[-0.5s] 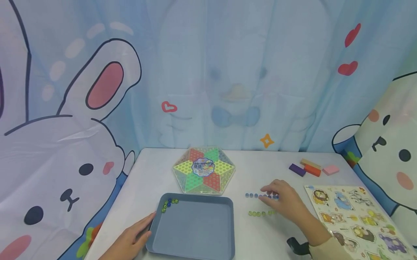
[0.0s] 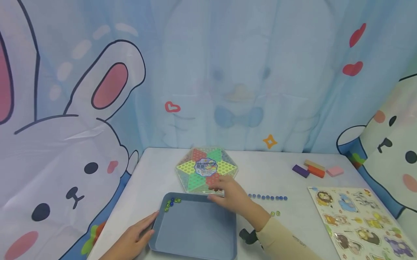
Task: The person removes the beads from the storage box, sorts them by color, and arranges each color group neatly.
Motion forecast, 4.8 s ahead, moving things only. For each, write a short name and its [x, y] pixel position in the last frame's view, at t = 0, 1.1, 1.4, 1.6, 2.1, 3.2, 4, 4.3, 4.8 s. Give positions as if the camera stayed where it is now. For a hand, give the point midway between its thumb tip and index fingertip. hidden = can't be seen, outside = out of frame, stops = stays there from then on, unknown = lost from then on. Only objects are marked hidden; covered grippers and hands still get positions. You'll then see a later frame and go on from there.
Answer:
green glass bead: [169, 202] [169, 202] [169, 202] [167, 208] [162, 223] [192, 193] [247, 184] [265, 193] [281, 207]
right hand: [215, 194] [180, 210] [176, 215] [173, 219] [168, 226] [198, 195] [253, 186] [271, 194] [286, 208]

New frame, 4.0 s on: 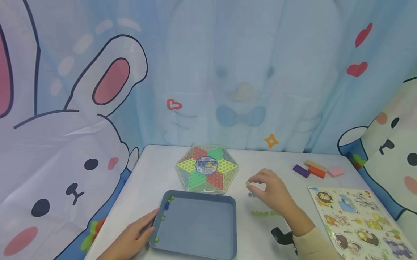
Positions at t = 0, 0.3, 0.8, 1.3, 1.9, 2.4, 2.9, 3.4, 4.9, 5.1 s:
green glass bead: [248, 183] [266, 192] [282, 207] [283, 212] stops
green glass bead: [156, 240] [156, 240] [156, 240] [156, 240] [156, 240] [156, 240] [156, 240] [159, 231] [178, 212] [192, 200]
right hand: [254, 185] [272, 194] [286, 208] [288, 213] [268, 197] [211, 200] [176, 220] [166, 228] [184, 212] [198, 202]

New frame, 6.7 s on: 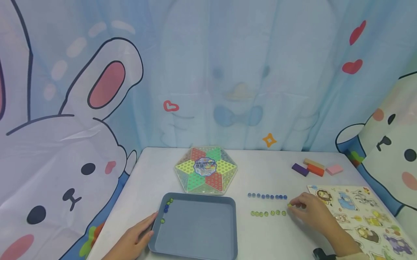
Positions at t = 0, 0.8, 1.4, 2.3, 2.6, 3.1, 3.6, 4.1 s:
green glass bead: [162, 221] [162, 221] [162, 221] [162, 221] [162, 221] [162, 222] [171, 217] [189, 199]
right hand: [295, 207] [293, 206] [243, 196] [172, 214] [168, 222] [168, 226] [176, 218] [195, 201]

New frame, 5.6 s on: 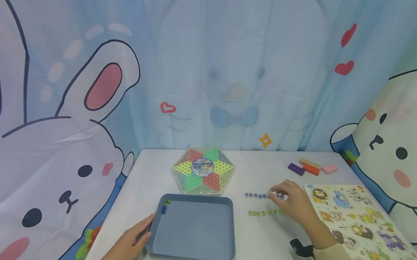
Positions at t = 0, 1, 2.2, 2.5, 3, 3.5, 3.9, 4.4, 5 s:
green glass bead: [270, 192] [289, 211] stops
right hand: [275, 193] [294, 210] [251, 194] [220, 194] [182, 208] [168, 215] stops

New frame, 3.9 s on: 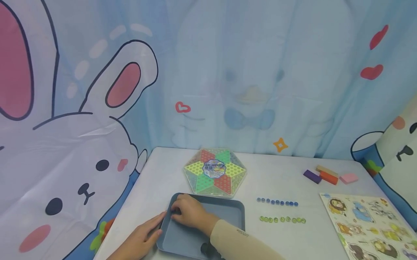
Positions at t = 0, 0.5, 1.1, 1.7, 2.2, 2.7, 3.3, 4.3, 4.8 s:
blue glass bead: [173, 212] [173, 212] [174, 212] [192, 198] [223, 185] [267, 184] [299, 199] [300, 202] [301, 203]
right hand: [178, 214] [179, 213] [179, 213] [197, 199] [228, 187] [273, 185] [304, 199] [293, 193] [228, 197]

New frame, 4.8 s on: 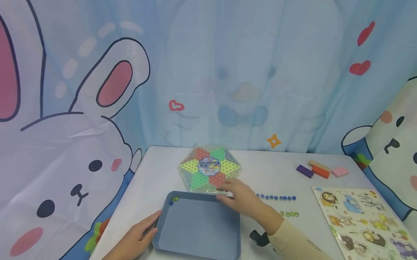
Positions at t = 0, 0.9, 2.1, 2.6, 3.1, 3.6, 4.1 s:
blue glass bead: [171, 203] hidden [172, 208] [170, 214] [178, 211] [203, 195] [240, 182]
right hand: [223, 194] [178, 208] [176, 209] [176, 216] [185, 212] [209, 196] [247, 184]

